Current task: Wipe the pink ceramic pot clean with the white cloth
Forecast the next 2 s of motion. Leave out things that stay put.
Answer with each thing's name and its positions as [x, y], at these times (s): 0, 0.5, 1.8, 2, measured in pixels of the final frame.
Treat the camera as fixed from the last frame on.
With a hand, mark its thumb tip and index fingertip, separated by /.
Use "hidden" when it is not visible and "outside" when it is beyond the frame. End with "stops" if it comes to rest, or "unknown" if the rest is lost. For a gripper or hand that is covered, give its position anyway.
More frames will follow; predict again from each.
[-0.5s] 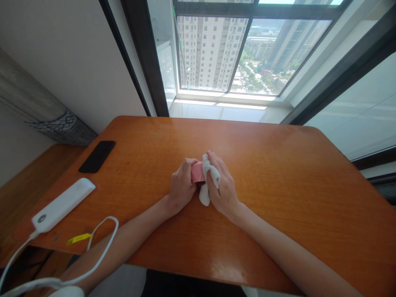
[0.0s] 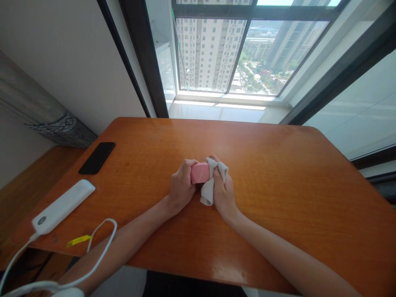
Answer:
left hand: [193, 174]/[197, 166] [196, 173]/[197, 164] [201, 179]/[199, 172] [202, 180]/[199, 171]
right hand: [216, 166]/[211, 156] [223, 163]/[214, 161] [201, 182]/[197, 167] [206, 177]/[199, 168]

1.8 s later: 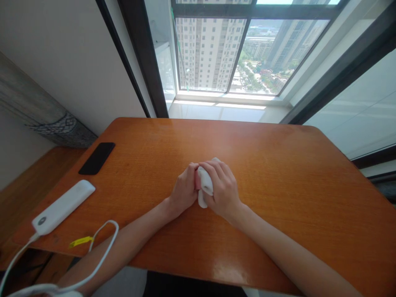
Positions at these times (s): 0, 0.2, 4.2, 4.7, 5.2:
white cloth: [205, 181] [209, 182] [217, 182] [218, 182] [210, 184]
right hand: [201, 182]/[197, 167] [206, 177]/[199, 168] [220, 172]/[211, 169] [221, 171]/[211, 168] [207, 182]/[201, 168]

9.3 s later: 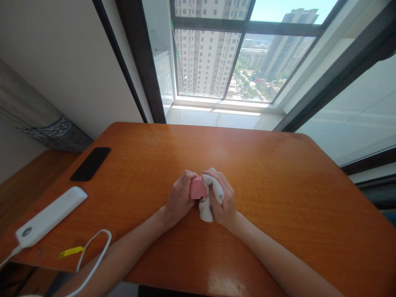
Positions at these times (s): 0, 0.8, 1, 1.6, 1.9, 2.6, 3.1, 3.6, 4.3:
white cloth: [210, 194] [216, 191] [215, 190] [201, 194] [215, 195] [201, 194] [209, 193] [218, 192] [200, 194]
left hand: [195, 186]/[197, 181] [196, 187]/[197, 180] [202, 191]/[201, 180] [202, 194]/[197, 176] [198, 191]/[200, 182] [199, 191]/[197, 184] [197, 190]/[197, 185] [197, 188]/[198, 180] [203, 195]/[198, 177]
right hand: [208, 188]/[201, 176] [218, 177]/[207, 176] [216, 179]/[207, 178] [200, 188]/[195, 180] [217, 183]/[207, 179] [202, 191]/[195, 180] [210, 183]/[201, 179] [221, 175]/[212, 178] [200, 184]/[195, 182]

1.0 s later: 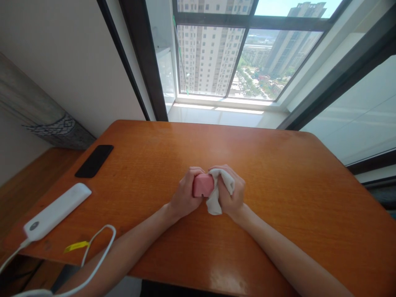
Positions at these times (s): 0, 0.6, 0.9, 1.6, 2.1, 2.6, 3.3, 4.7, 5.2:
pink ceramic pot: [203, 185] [197, 186] [203, 186] [196, 186] [200, 186] [203, 185] [194, 187] [196, 186] [199, 185]
white cloth: [218, 187] [203, 192] [218, 192] [203, 192] [212, 190] [220, 190] [203, 191] [206, 194] [212, 192]
right hand: [219, 177]/[210, 176] [203, 186]/[198, 178] [219, 181]/[209, 177] [204, 188]/[198, 178] [213, 180]/[204, 177] [224, 173]/[215, 176] [202, 182]/[198, 179] [209, 185]/[201, 181] [214, 180]/[205, 181]

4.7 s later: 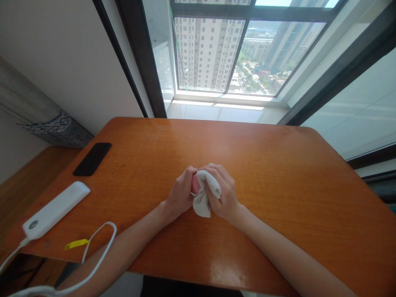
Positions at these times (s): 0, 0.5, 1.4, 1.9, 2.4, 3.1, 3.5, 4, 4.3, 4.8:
pink ceramic pot: [196, 183] [198, 181] [202, 178] [197, 179] [201, 179] [200, 179] [200, 179] [200, 179] [197, 178] [200, 179]
white cloth: [205, 191] [211, 188] [215, 178] [205, 185] [218, 185] [212, 188] [204, 191] [217, 186] [206, 190] [219, 184]
right hand: [208, 181]/[201, 178] [213, 177]/[205, 177] [216, 162]/[217, 176] [203, 176]/[205, 180] [226, 171]/[216, 178] [219, 178]/[210, 177] [206, 185]/[201, 177] [223, 172]/[214, 176] [209, 184]/[204, 176] [224, 170]/[217, 177]

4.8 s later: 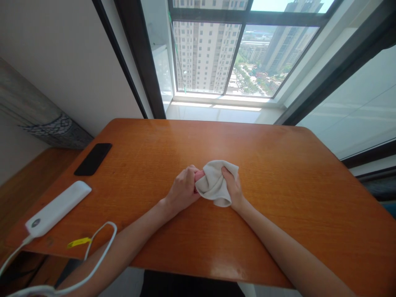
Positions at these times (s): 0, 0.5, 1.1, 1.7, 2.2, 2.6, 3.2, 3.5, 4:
pink ceramic pot: [199, 177] [202, 178] [199, 175] [200, 178] [201, 181] [201, 180] [201, 179] [196, 174] [181, 157]
white cloth: [217, 181] [220, 174] [212, 179] [204, 186] [220, 177] [195, 191] [209, 179] [215, 175] [192, 177]
left hand: [203, 184]/[199, 178] [201, 186]/[196, 174] [203, 183]/[205, 174] [203, 184]/[201, 180] [205, 184]/[198, 177] [201, 182]/[199, 184] [201, 184]/[199, 175] [192, 170]/[192, 169] [178, 159]/[183, 164]
right hand: [221, 167]/[215, 175] [221, 165]/[218, 171] [219, 167]/[213, 173] [210, 175]/[204, 176] [220, 165]/[215, 172] [202, 186]/[197, 175] unknown

